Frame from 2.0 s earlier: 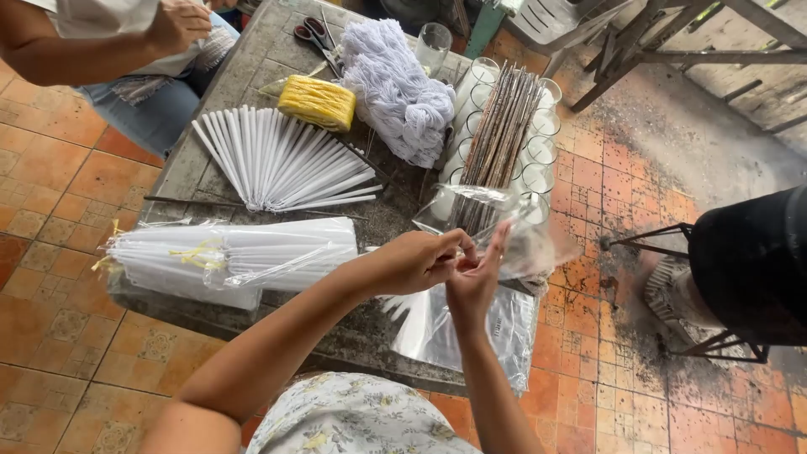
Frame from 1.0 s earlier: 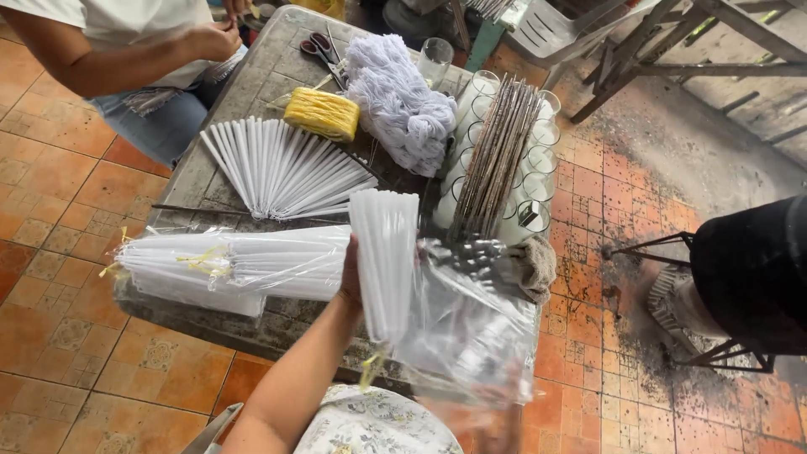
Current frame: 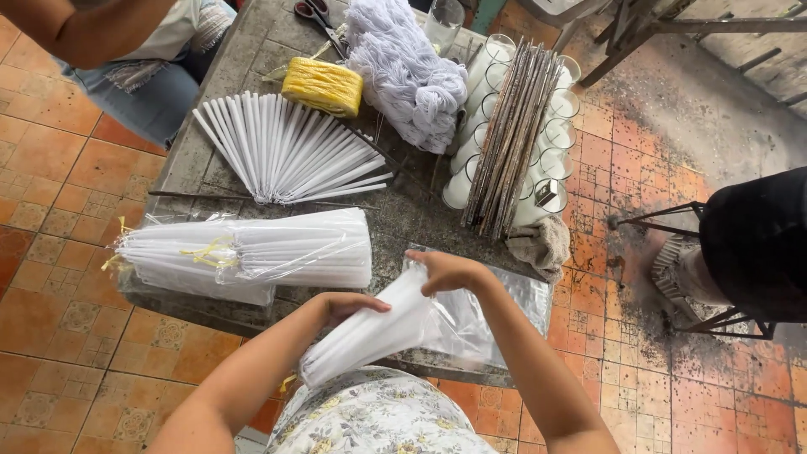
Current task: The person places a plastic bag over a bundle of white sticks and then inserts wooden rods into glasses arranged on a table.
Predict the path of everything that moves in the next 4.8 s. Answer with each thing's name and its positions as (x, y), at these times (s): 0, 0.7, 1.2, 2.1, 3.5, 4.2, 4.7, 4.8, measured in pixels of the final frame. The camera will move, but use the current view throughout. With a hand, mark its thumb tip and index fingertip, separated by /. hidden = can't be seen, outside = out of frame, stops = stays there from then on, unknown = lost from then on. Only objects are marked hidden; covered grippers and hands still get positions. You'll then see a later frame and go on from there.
clear plastic bag: (454, 309) (489, 302) (445, 275) (470, 280) (449, 295) (439, 288) stops
bundle of white candle sticks: (372, 328) (447, 276) (446, 267) (467, 280) (450, 298) (439, 288) stops
left hand: (386, 308)/(393, 320) (436, 249)/(423, 248) (420, 266)/(427, 246) (427, 269)/(440, 241) (440, 295)/(445, 291) (392, 287)/(396, 285) (333, 276)/(342, 275) (329, 277)/(342, 277)
right hand: (427, 294)/(403, 255) (455, 282)/(449, 269) (466, 259)/(463, 239) (518, 274)/(514, 246) (452, 338)/(496, 306) (437, 329)/(468, 283) (430, 335)/(458, 284) (420, 332)/(448, 280)

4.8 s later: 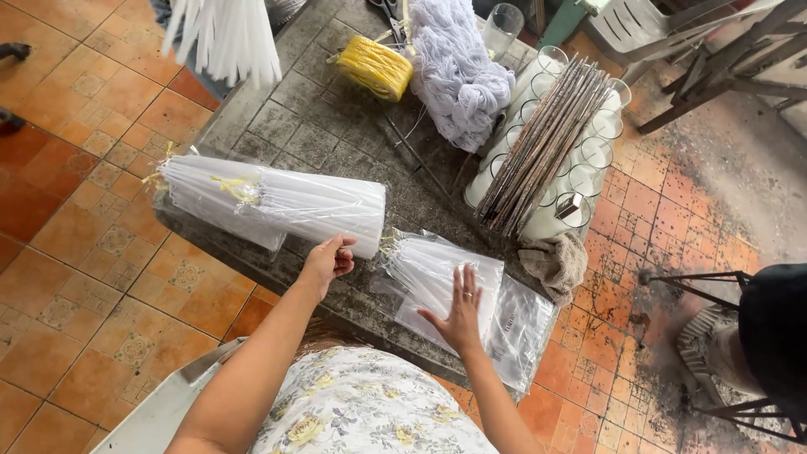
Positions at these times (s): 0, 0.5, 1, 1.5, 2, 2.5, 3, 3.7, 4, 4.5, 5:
bagged bundle of white candle sticks: (319, 209) (319, 209) (318, 209) (313, 191) (275, 157) (274, 146) (282, 139) stops
left hand: (342, 238)/(354, 242) (368, 238)/(397, 230) (263, 172)/(246, 178) (290, 132)/(290, 142) (204, 98)/(205, 110) (216, 141)/(206, 147) (311, 178)/(308, 175) (375, 181)/(371, 174) (380, 180)/(376, 183) (395, 202)/(391, 201) (363, 184)/(360, 184)
right hand: (415, 311)/(455, 267) (367, 278)/(355, 240) (336, 248)/(367, 213) (335, 237)/(363, 190) (316, 188)/(316, 144) (284, 182)/(285, 141) (376, 243)/(374, 241) (389, 261)/(398, 243) (398, 267)/(405, 250) stops

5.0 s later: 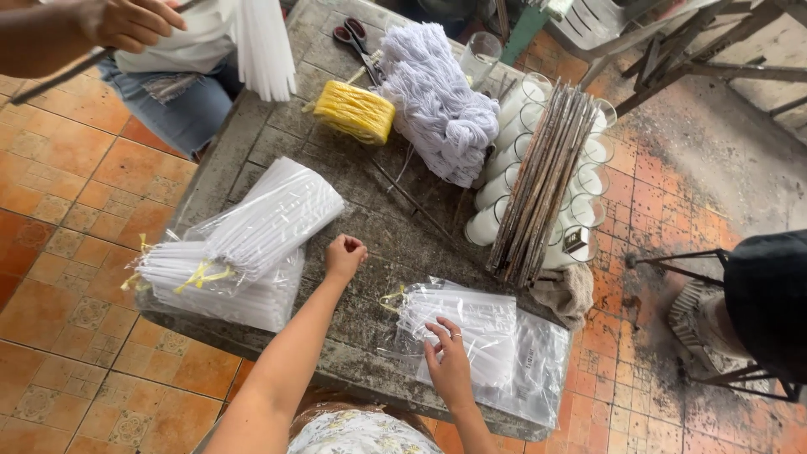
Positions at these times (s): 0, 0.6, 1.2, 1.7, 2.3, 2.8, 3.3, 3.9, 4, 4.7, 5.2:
dark wooden rod: (101, 54) (101, 54) (101, 54) (101, 54) (101, 54) (398, 227) (397, 203) (333, 223) (329, 222) (387, 245) (421, 254)
dark wooden rod: (411, 199) (411, 199) (411, 199) (411, 199) (411, 199) (408, 201) (409, 215) (404, 283) (401, 287) (410, 291) (433, 263)
left hand: (364, 247)/(361, 248) (364, 323)/(366, 310) (316, 323)/(317, 310) (311, 313)/(299, 310) (324, 311)/(312, 312) (356, 327)/(357, 320) (349, 273)/(354, 269) (320, 229)/(320, 223) (304, 226)/(307, 206) (392, 234)/(399, 227) (441, 240)/(418, 208)
right hand: (425, 343)/(424, 326) (362, 328)/(362, 318) (322, 321)/(323, 319) (350, 326)/(350, 326) (407, 276)/(409, 259) (451, 256)/(453, 249) (433, 264)/(434, 260) (394, 308)/(391, 306) (390, 310)/(388, 308) (407, 311)/(399, 306) (440, 328)/(436, 321)

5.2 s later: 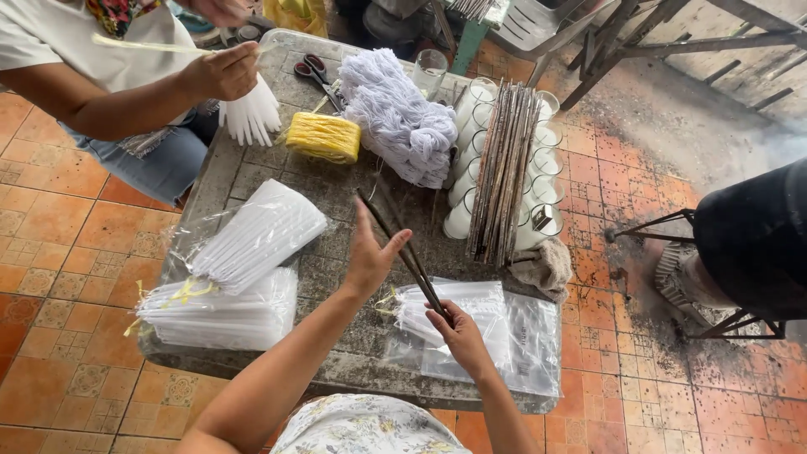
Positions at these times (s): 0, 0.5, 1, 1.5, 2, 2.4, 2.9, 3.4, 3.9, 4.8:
dark wooden rod: (401, 252) (517, 217) (532, 156) hidden hidden hidden hidden hidden hidden hidden
dark wooden rod: (414, 259) (514, 216) (527, 161) hidden hidden hidden hidden hidden hidden hidden
left hand: (414, 233)/(390, 210) (484, 250)/(478, 254) (512, 201)/(498, 182) (497, 213)/(505, 196) (455, 243)/(461, 232) (374, 294)/(404, 296) (368, 318)/(372, 306) (362, 358)/(364, 356) (347, 344)/(346, 335) (321, 325)/(321, 322)
right hand: (430, 315)/(425, 310) (527, 235)/(548, 209) (521, 212)/(526, 198) (503, 228)/(511, 204) (496, 232)/(507, 207) (360, 357)/(344, 323) (427, 309)/(416, 300) (403, 319)/(397, 290) (382, 330)/(375, 310) (376, 325)/(370, 307)

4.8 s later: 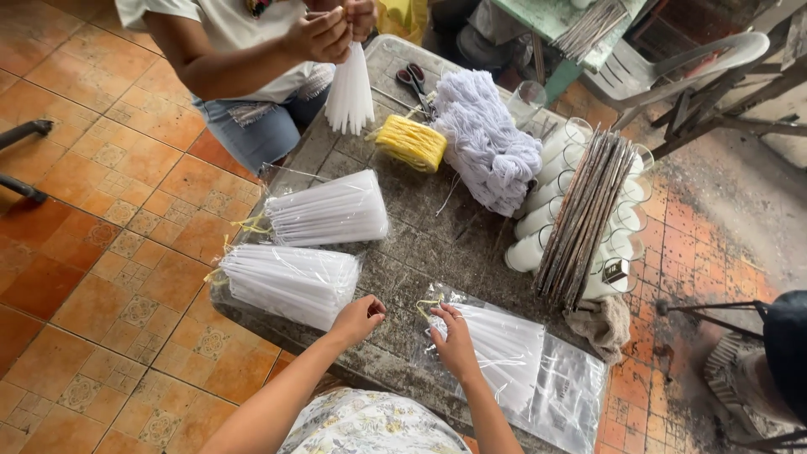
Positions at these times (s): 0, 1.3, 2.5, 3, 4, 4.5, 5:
bundle of white candle sticks: (351, 88) (351, 88) (351, 88) (351, 88) (381, 250) (385, 275) (371, 340)
left hand: (381, 317)/(382, 314) (374, 224)/(349, 236) (366, 215)/(369, 232) (388, 301)/(389, 306) (348, 240)/(404, 255) (367, 239)/(427, 241) (381, 249)/(429, 259)
right hand: (432, 331)/(430, 312) (434, 315)/(434, 300) (429, 319)/(428, 304) (462, 286)/(475, 272) (381, 253)/(378, 281) (358, 389)/(360, 373) (438, 343)/(437, 333)

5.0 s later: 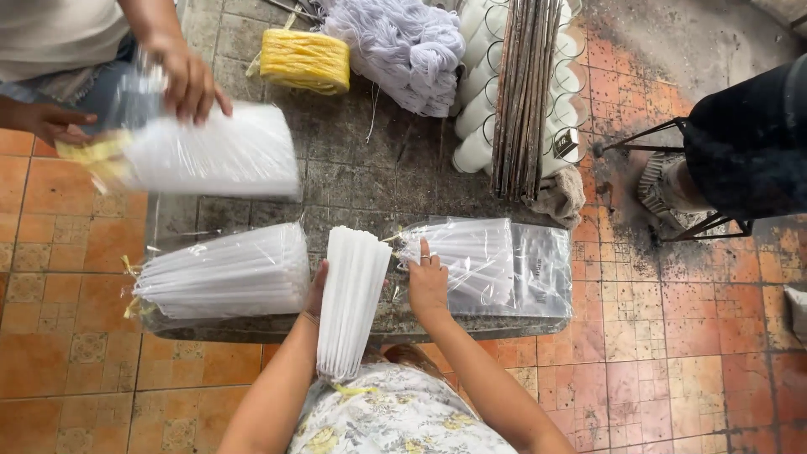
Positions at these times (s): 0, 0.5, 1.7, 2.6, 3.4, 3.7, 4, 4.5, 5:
clear plastic bag: (460, 262) (460, 262) (460, 262) (460, 262) (476, 251) (469, 249) (470, 248) (473, 257) (473, 257)
bundle of white candle sticks: (349, 300) (350, 292) (384, 312) (385, 282) (380, 262) (380, 262) (380, 262) (389, 267) (384, 278)
left hand: (321, 218)/(378, 206) (292, 249)/(333, 240) (387, 277)/(409, 288) (406, 255)/(395, 261) (458, 256)/(464, 225) (473, 252)/(463, 221) (473, 249)/(461, 221) (410, 269)/(417, 256) (360, 324)/(364, 263)
right hand: (416, 281)/(412, 271) (377, 295)/(371, 292) (439, 293)/(428, 247) (429, 273)/(425, 225) (468, 239)/(467, 222) (481, 234)/(485, 216) (479, 236)/(484, 216) (469, 233)/(483, 214) (426, 273)/(424, 273)

